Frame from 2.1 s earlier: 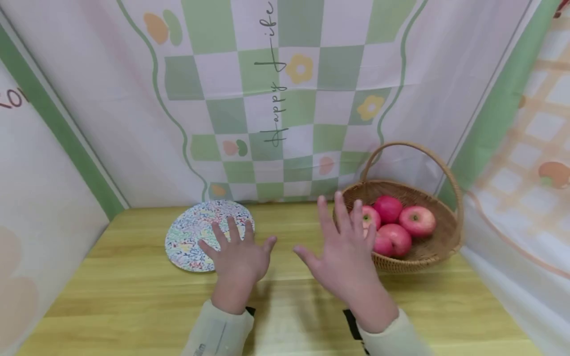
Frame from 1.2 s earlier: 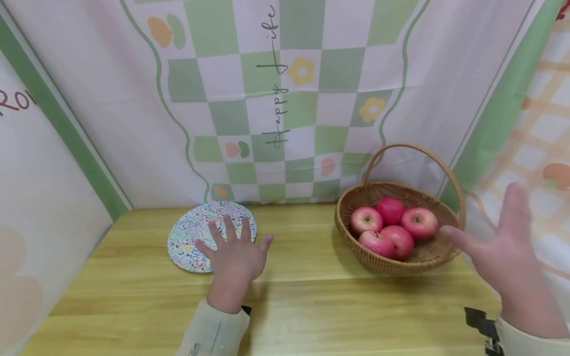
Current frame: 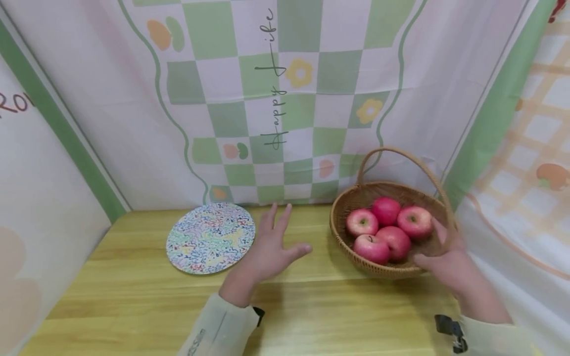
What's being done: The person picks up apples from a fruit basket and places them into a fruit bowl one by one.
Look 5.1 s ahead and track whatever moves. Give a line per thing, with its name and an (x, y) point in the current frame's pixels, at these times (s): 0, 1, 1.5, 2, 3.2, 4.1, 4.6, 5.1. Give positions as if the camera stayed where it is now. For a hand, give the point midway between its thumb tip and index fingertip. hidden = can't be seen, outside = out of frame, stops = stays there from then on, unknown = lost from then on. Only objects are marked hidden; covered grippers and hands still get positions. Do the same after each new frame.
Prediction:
wicker basket with handle: (392, 228) (359, 229) (342, 229) stops
red apple: (371, 249) (338, 253) (326, 258) (326, 259) (333, 264) (331, 263) (326, 254) (301, 244)
red-yellow apple: (362, 223) (331, 224) (318, 225) (312, 230) stops
red-yellow apple: (394, 242) (361, 240) (348, 239) (342, 243) stops
red apple: (386, 211) (354, 209) (339, 207) (333, 212) stops
red apple: (414, 222) (382, 217) (368, 211) (361, 216) stops
left hand: (312, 224) (337, 234) (337, 239) (343, 251) (352, 263) (351, 260) (345, 250) (320, 241)
right hand: (438, 234) (394, 237) (379, 241) stops

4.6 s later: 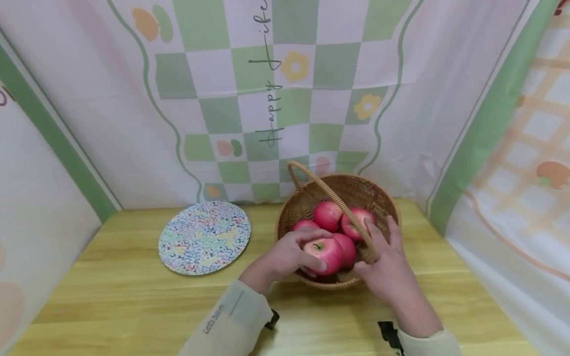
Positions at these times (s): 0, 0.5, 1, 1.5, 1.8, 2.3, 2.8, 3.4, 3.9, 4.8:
red apple: (322, 255) (297, 245) (240, 224) (187, 218) (177, 220) (180, 221) (183, 214) stops
left hand: (342, 250) (317, 241) (260, 223) (207, 212) (197, 213) (198, 213) (197, 208) (198, 204) (197, 205) (225, 196)

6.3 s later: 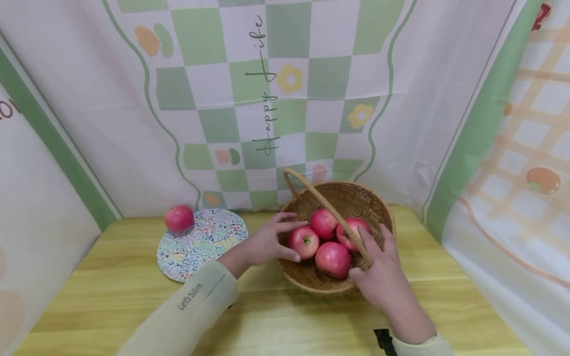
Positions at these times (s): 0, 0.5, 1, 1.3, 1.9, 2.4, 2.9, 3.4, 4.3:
red-yellow apple: (304, 242) (303, 243) (303, 244) (305, 250) (310, 253) (310, 251) (304, 241) (300, 240) (198, 260)
left hand: (315, 241) (321, 240) (325, 247) (324, 250) (328, 257) (329, 254) (324, 235) (318, 233) (218, 256)

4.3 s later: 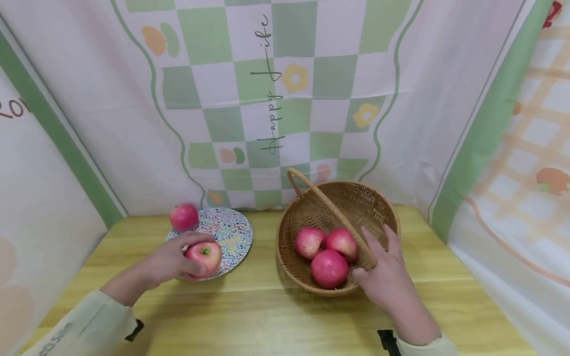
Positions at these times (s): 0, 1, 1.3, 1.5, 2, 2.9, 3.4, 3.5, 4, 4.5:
red-yellow apple: (203, 258) (180, 250) (181, 249) (189, 246) (218, 230) (222, 214) stops
left hand: (223, 254) (198, 245) (198, 243) (206, 238) (233, 224) (234, 207) (235, 204) (237, 204) (243, 205) (286, 227)

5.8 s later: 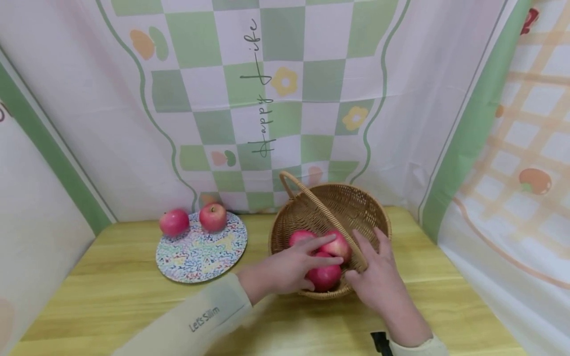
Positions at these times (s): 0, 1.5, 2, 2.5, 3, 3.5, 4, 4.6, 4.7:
red-yellow apple: (323, 273) (322, 269) (316, 268) (316, 269) (316, 266) (302, 261) (264, 264) (193, 261) (185, 259)
left hand: (339, 274) (340, 275) (336, 272) (334, 270) (334, 259) (316, 253) (278, 256) (207, 252) (200, 250)

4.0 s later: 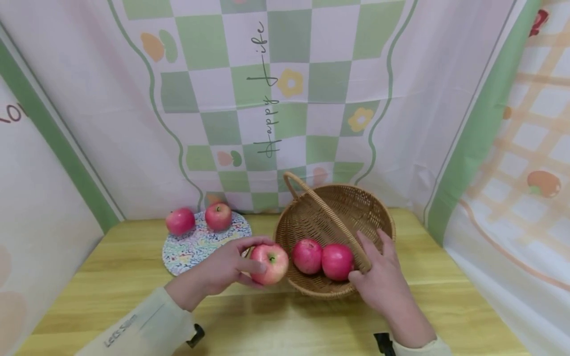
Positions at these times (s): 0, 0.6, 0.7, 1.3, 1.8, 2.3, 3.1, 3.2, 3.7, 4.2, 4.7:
red-yellow apple: (268, 263) (198, 259) (190, 257) (179, 256) (173, 252) stops
left hand: (282, 256) (213, 250) (205, 249) (192, 248) (181, 242) (180, 237) (252, 245) (271, 249) (328, 249) (334, 258) (335, 255)

